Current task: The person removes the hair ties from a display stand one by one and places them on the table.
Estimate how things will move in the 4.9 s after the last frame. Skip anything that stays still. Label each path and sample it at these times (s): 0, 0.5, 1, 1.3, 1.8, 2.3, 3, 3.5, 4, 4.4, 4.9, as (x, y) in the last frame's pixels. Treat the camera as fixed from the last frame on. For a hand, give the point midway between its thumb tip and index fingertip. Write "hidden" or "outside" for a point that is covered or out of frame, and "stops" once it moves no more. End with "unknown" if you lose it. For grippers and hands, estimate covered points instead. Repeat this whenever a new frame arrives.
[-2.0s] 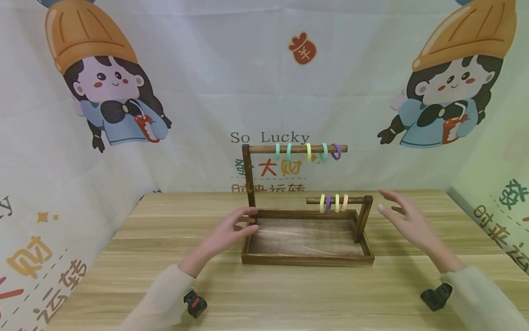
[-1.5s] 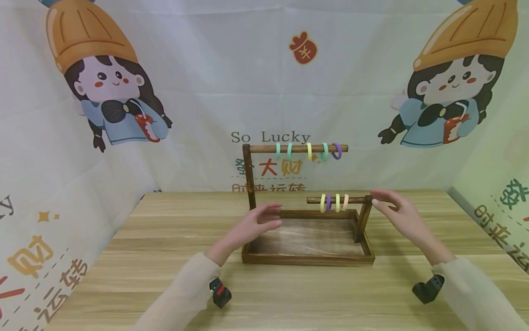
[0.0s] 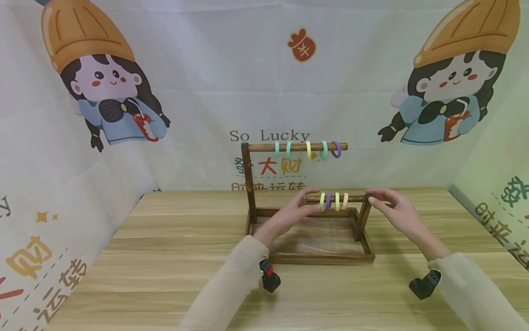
yellow hair tie: (322, 200) (323, 201) (321, 200) (316, 198) (304, 201) (290, 207) (273, 215) (259, 226) (245, 238) (235, 247) (227, 257)
left hand: (311, 195) (314, 194) (312, 194) (308, 194) (297, 195) (284, 203) (270, 212) (258, 222) (247, 233) (238, 242) (231, 253)

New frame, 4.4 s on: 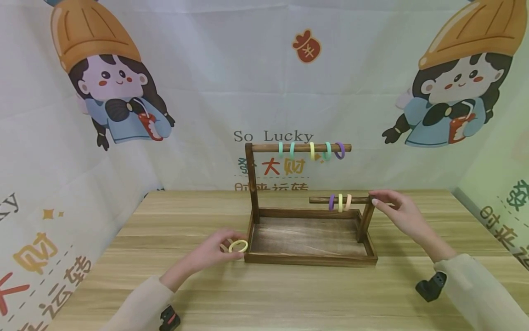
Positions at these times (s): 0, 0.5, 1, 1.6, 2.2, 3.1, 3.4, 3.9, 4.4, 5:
yellow hair tie: (238, 246) (230, 257) (222, 264) (215, 269) stops
left hand: (241, 242) (234, 252) (227, 259) (220, 264) (219, 264) (259, 242) (272, 240) (285, 230) (289, 222) (292, 212)

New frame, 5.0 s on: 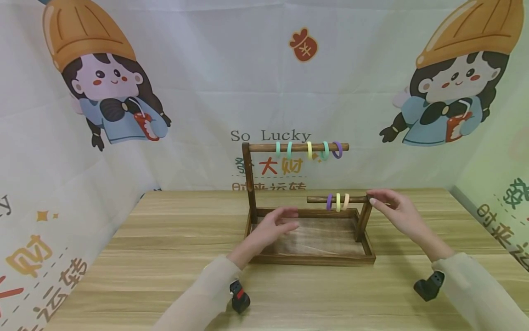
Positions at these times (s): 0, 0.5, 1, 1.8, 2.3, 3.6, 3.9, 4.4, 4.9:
purple hair tie: (329, 202) (329, 202) (329, 202) (329, 202) (329, 202) (327, 201) (322, 201) (314, 201) (308, 202)
left hand: (290, 212) (292, 196) (303, 193) (317, 196) (323, 199) (320, 201) (315, 200) (308, 200) (301, 201)

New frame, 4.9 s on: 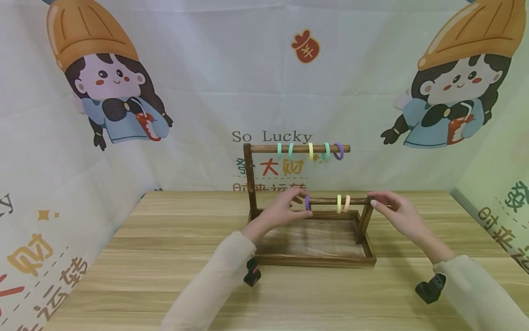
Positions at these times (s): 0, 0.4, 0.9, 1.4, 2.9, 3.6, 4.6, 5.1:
purple hair tie: (308, 203) (301, 205) (296, 213) (289, 227) (260, 276) (252, 277) (249, 280) (250, 282)
left hand: (302, 203) (296, 205) (291, 213) (285, 225) (257, 270) (249, 271) (244, 272) (259, 263)

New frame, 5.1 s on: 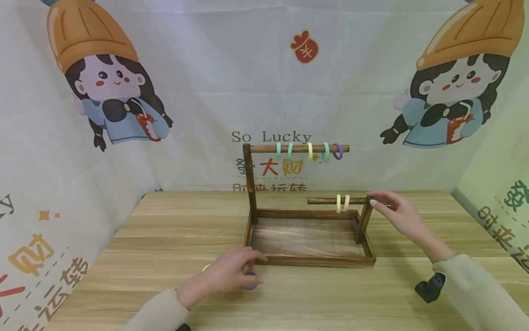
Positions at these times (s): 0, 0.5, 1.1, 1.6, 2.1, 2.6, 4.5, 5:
left hand: (259, 263) (279, 255) (291, 240) (300, 222) (308, 204) (316, 196) (330, 201) (329, 201)

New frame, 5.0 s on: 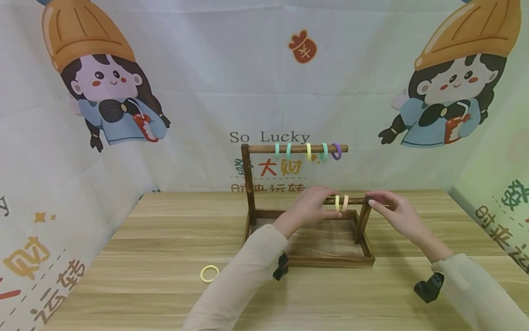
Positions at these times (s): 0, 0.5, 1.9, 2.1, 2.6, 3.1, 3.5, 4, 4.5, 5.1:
yellow hair tie: (337, 203) (332, 201) (309, 199) (308, 199) (301, 200) (293, 205) (290, 208) (288, 212) (291, 219) (291, 238)
left hand: (328, 202) (324, 200) (305, 198) (303, 198) (298, 198) (290, 203) (286, 206) (284, 209) (285, 217) (286, 234)

